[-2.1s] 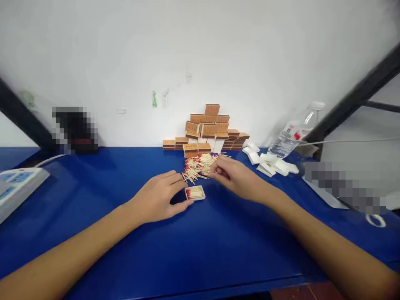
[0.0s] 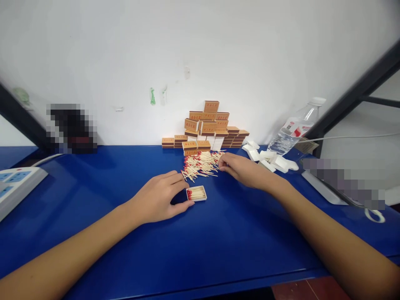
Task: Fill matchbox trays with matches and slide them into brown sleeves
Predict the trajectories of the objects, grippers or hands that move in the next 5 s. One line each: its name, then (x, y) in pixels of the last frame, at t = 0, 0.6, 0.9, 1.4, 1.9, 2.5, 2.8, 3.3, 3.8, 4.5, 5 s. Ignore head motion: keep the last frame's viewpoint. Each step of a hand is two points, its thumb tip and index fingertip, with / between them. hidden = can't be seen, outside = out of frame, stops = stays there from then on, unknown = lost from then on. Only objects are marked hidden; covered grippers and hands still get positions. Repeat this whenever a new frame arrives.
small bunch of matches: (219, 168) (197, 192) (196, 192) hidden hidden hidden hidden hidden hidden hidden hidden
red-tipped match: hidden hidden hidden hidden hidden hidden hidden hidden hidden (199, 177) (195, 192)
right hand: (222, 167)/(224, 171) (202, 192)/(202, 194) (201, 192)/(199, 192) (201, 194)/(202, 194) (200, 195)/(204, 196) (204, 182)/(206, 185) (205, 177)/(205, 176) (207, 176)/(209, 178) (203, 185)/(202, 186) (206, 178)/(208, 181) (202, 192)/(202, 195)

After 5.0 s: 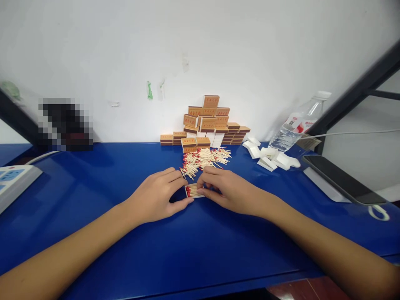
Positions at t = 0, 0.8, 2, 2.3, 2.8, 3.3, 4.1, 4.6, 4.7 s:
red-tipped match: hidden (208, 174) (194, 190) hidden hidden hidden hidden hidden hidden
red-tipped match: hidden hidden hidden hidden hidden hidden (213, 165) (201, 173) (194, 187)
right hand: (201, 189)/(201, 193) (213, 173)/(217, 177) (199, 191)/(202, 195) (202, 188)/(204, 191) unknown

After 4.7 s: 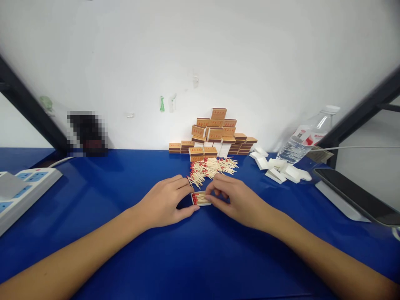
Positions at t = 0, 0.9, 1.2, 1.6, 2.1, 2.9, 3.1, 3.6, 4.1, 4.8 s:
right hand: (210, 195)/(208, 198) (210, 205)/(203, 206) (212, 206)/(202, 206) (210, 201)/(200, 199) (211, 201)/(205, 202) (211, 201)/(198, 199) (211, 203)/(196, 201) (212, 203)/(201, 205) (211, 202)/(197, 199) (209, 201)/(198, 197)

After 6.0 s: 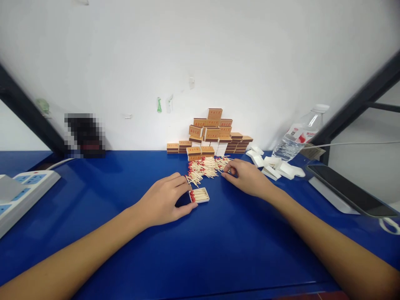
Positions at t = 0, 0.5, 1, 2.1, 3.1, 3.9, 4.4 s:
white matchbox tray: (199, 196) (199, 196) (199, 196) (199, 195) (197, 195) (203, 189) (211, 179)
brown matchbox sleeve: hidden hidden hidden hidden (244, 125) (189, 171) (191, 175)
red-tipped match: (221, 172) (218, 176) (210, 177) (199, 190) hidden hidden hidden
left hand: (197, 203)/(192, 195) (196, 203)/(192, 195) (197, 204)/(193, 195) (197, 202)/(192, 194) (195, 194)/(191, 177) (182, 179)/(186, 169) (186, 182)/(191, 169)
right hand: (224, 173)/(228, 175) (223, 177)/(224, 179) (214, 179)/(207, 177) (202, 192)/(203, 194) (246, 124)/(251, 135) (206, 197)/(205, 187) (215, 185)/(208, 172)

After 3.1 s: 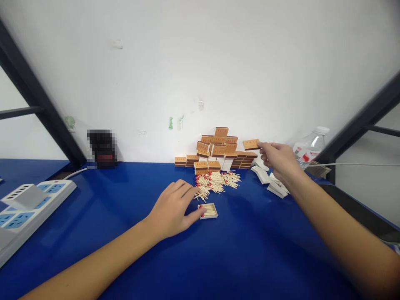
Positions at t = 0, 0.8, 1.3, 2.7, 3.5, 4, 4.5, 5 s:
white matchbox tray: (208, 211) (212, 205) (220, 195) (215, 191) hidden hidden hidden hidden
brown matchbox sleeve: (251, 144) (199, 186) (201, 191) (205, 191) (174, 159) (181, 157) stops
left hand: (205, 209)/(201, 192) (193, 194)/(196, 184) (196, 197)/(201, 184) (202, 200)/(203, 182) (175, 163)/(172, 155) (179, 159)/(176, 159) (179, 158)/(176, 157) (182, 180)/(181, 178)
right hand: (253, 143)/(257, 153) (216, 213)/(214, 202) (225, 201)/(217, 188) (214, 201)/(209, 185) (216, 201)/(210, 178) (220, 194)/(216, 194) (220, 194)/(216, 197) (242, 173)/(239, 176)

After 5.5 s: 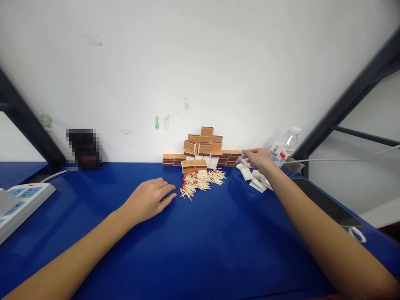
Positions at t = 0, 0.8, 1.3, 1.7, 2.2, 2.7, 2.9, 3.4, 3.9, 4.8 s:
brown matchbox sleeve: (236, 152) (202, 188) (168, 189) (157, 192) stops
white matchbox tray: hidden hidden (244, 169) (243, 167) (197, 218) (198, 216) (197, 215) (192, 209) (192, 206) (194, 209)
small bunch of matches: hidden hidden hidden hidden hidden hidden (220, 180) (220, 179) (203, 196) (195, 211)
left hand: (175, 194)/(176, 189) (193, 211)/(192, 185) (168, 194)/(169, 185) (155, 195)/(155, 191) (190, 227)/(190, 206) (193, 226)/(193, 213) (192, 223)/(192, 214) (189, 215)/(188, 207) (189, 212)/(186, 205) (191, 217)/(188, 209)
right hand: (241, 150)/(243, 155) (208, 186)/(212, 192) (239, 169)/(250, 169) (237, 168)/(243, 166) (205, 201)/(206, 196) (217, 182)/(222, 185) (220, 182)/(224, 186) (225, 180)/(226, 184) (207, 196)/(210, 201) (205, 210)/(206, 211)

